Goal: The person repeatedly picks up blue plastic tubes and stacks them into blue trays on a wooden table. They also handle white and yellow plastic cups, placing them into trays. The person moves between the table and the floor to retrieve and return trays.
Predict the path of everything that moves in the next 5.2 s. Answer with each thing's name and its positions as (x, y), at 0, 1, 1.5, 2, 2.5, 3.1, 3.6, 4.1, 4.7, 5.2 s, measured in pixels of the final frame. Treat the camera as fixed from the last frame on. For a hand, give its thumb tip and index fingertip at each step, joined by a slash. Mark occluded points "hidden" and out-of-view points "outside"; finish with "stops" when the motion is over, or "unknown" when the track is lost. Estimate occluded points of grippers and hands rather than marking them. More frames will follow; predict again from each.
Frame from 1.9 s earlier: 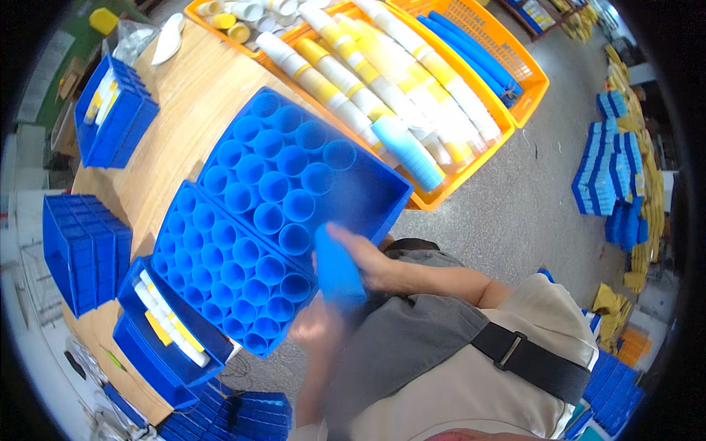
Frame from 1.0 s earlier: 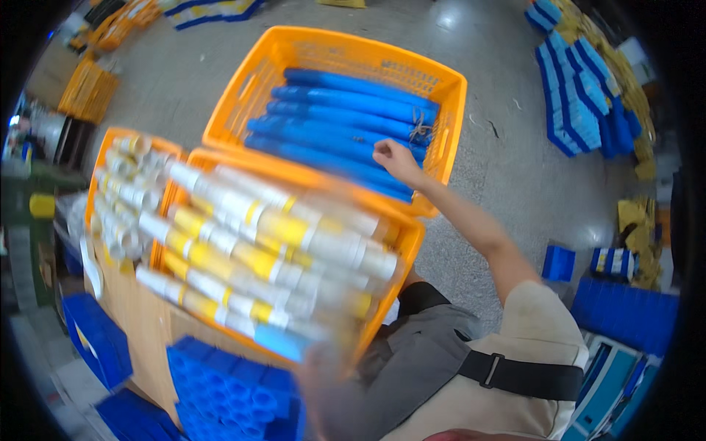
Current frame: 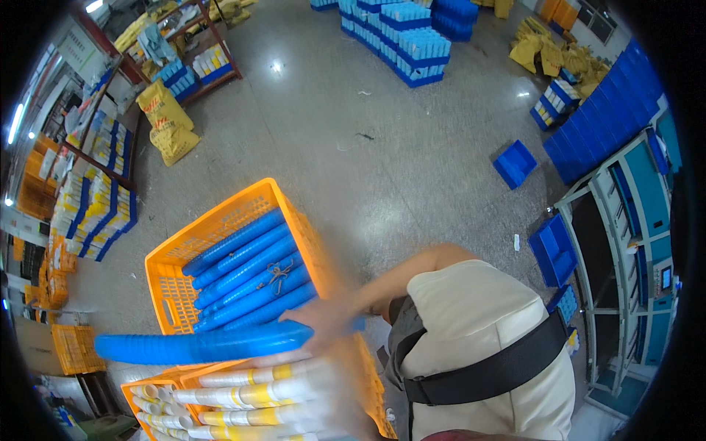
long stack of blue cups: (226, 345) outside (510, 395) outside outside outside outside outside stops
left hand: (354, 397)/(347, 398) outside outside outside outside outside outside outside outside outside
right hand: (310, 352)/(282, 319) outside outside outside outside outside outside outside outside outside

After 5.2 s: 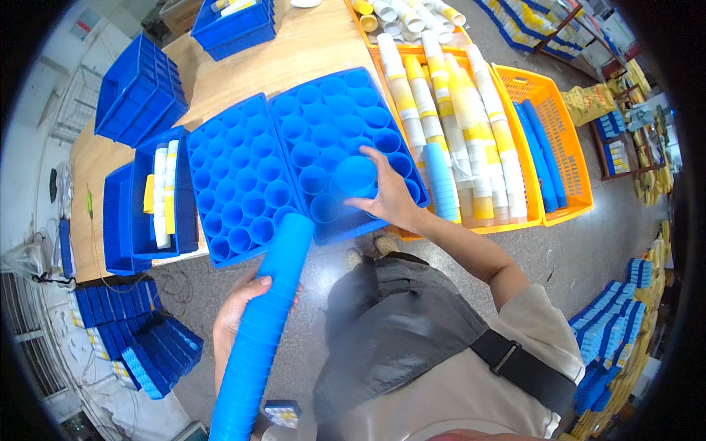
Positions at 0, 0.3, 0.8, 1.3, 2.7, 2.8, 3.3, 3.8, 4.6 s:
long stack of blue cups: (259, 329) (256, 342) (193, 340) (377, 148) hidden hidden hidden hidden hidden
blue tray filled with cups: (243, 182) (243, 182) (243, 182) (247, 180) (296, 154) (297, 199) (385, 436) (459, 433) (459, 410)
blue tray filled with cups: (345, 152) (345, 152) (345, 152) (345, 152) (264, 205) (263, 245) hidden hidden hidden
left hand: (270, 280)/(289, 262) (287, 285)/(287, 263) (175, 258)/(199, 254) (214, 188)/(189, 181) (253, 218)/(255, 211) (273, 275)/(265, 259) outside (481, 436)/(476, 430) (471, 382)/(472, 377)
right hand: (350, 195)/(363, 153) (323, 280)/(287, 256) (322, 236)/(312, 191) (397, 204)/(406, 164) (313, 145)/(311, 130) (303, 166)/(300, 148) outside/(350, 438) outside (439, 397)/(434, 391)

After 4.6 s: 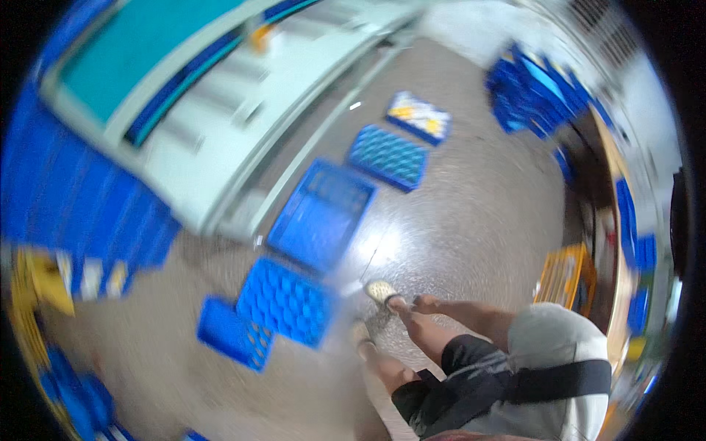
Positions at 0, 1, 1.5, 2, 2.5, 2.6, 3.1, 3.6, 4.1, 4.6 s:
long stack of blue cups: hidden (602, 377) (602, 377) (602, 377) (602, 377) (602, 377) (602, 377) (602, 377) (611, 363) (628, 338)
blue plastic tray: (654, 250) (654, 250) (654, 250) (653, 250) (657, 290) (654, 297) (634, 329) (614, 328) (614, 317) (614, 317)
empty blue plastic tray: (626, 198) (626, 198) (626, 198) (633, 202) (653, 201) (653, 205) (647, 286) (631, 286) (632, 279) (639, 278)
left hand: (367, 354)/(358, 356) (551, 211)/(544, 212) (614, 190)/(618, 189) (626, 189)/(627, 190) (650, 196)/(650, 190) (655, 191)/(654, 187) (650, 266)/(651, 261) (621, 284)/(620, 287) (622, 296)/(622, 290) (637, 311)/(637, 305)
right hand: (408, 309)/(413, 306) (588, 286)/(584, 288) (641, 253)/(640, 255) (652, 249)/(653, 251) (662, 285)/(658, 293) (659, 291)/(655, 299) (641, 318)/(639, 324) (621, 323)/(622, 330) (609, 349)/(606, 367) (628, 326)/(625, 342)

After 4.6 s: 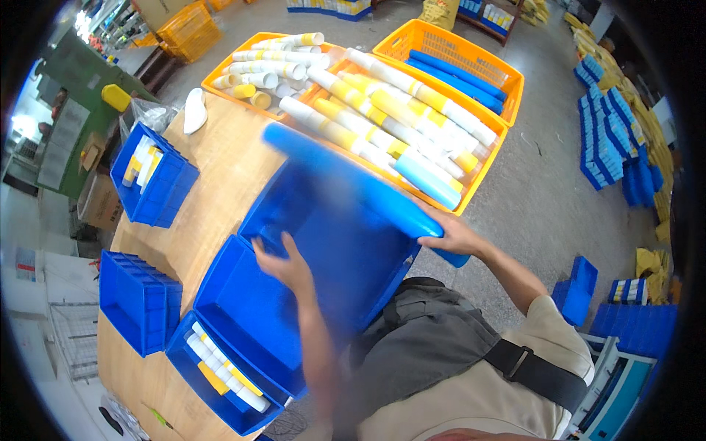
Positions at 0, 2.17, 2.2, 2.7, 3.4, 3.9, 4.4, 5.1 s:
long stack of blue cups: (366, 190) (330, 323) (328, 323) (332, 341) (333, 339) (335, 346) (338, 355) (356, 352)
left hand: (285, 234)/(257, 239) (281, 252)/(312, 248) (280, 250)/(313, 244) (294, 264)/(321, 268) (295, 275)/(331, 272) (305, 289)/(333, 292) (307, 312)/(340, 311) (336, 312)/(364, 315)
right hand: (418, 244)/(414, 202) (310, 204)/(302, 223) (318, 193)/(309, 213) (297, 230)/(292, 250) (340, 201)/(326, 221) (310, 251)/(305, 271) (320, 255)/(310, 281) (321, 255)/(331, 256)

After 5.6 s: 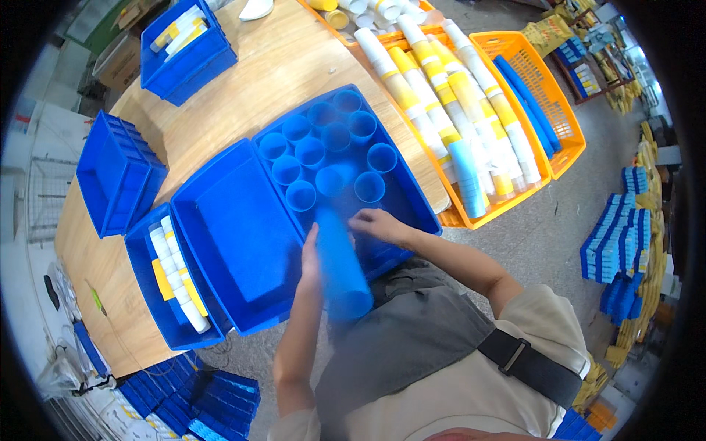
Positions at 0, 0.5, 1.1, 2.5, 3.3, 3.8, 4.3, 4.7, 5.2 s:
long stack of blue cups: (340, 267) (333, 267) (343, 290) (360, 296) (352, 316) (374, 295) (328, 303) (362, 266) (348, 300)
left hand: (313, 221)/(342, 228) (307, 222)/(342, 228) (342, 241)/(365, 256) (347, 287)/(369, 291) (343, 325)/(361, 318) (360, 305)/(352, 279) (316, 304)/(304, 301) (333, 270)/(340, 256) (306, 318)/(311, 308)
right hand: (347, 220)/(352, 224) (343, 205)/(336, 193) (388, 181)/(362, 193) (386, 219)/(363, 240) (333, 256)/(324, 270) (386, 284)/(371, 266) (409, 239)/(409, 206) (389, 265)/(386, 226) (374, 272)/(357, 259)

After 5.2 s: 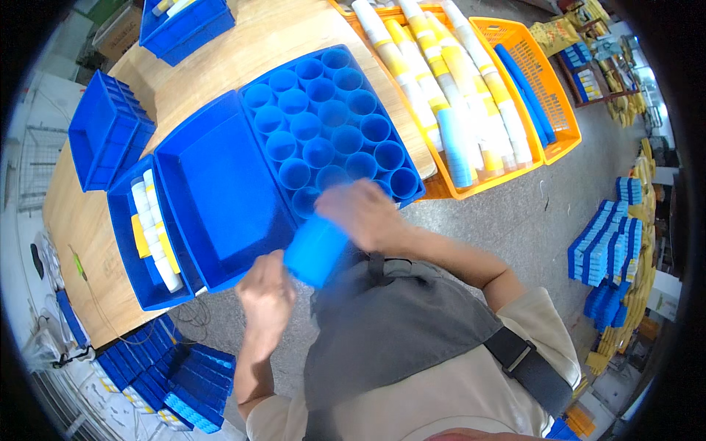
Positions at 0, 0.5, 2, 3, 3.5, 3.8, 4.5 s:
blue plastic tray: (329, 137) (329, 137) (311, 393) (503, 362) (489, 360) (489, 360) hidden
left hand: (272, 266)/(278, 254) (302, 221)/(288, 226) (359, 371)/(357, 365) (511, 341)/(505, 338) (470, 335)/(467, 335) (420, 357)/(419, 355) (273, 212)/(251, 217)
right hand: (349, 223)/(331, 206) (344, 229)/(339, 179) (311, 356)/(285, 338) (456, 365)/(445, 366) (475, 351)/(466, 347) (469, 297)/(462, 288) (496, 226)/(493, 218)

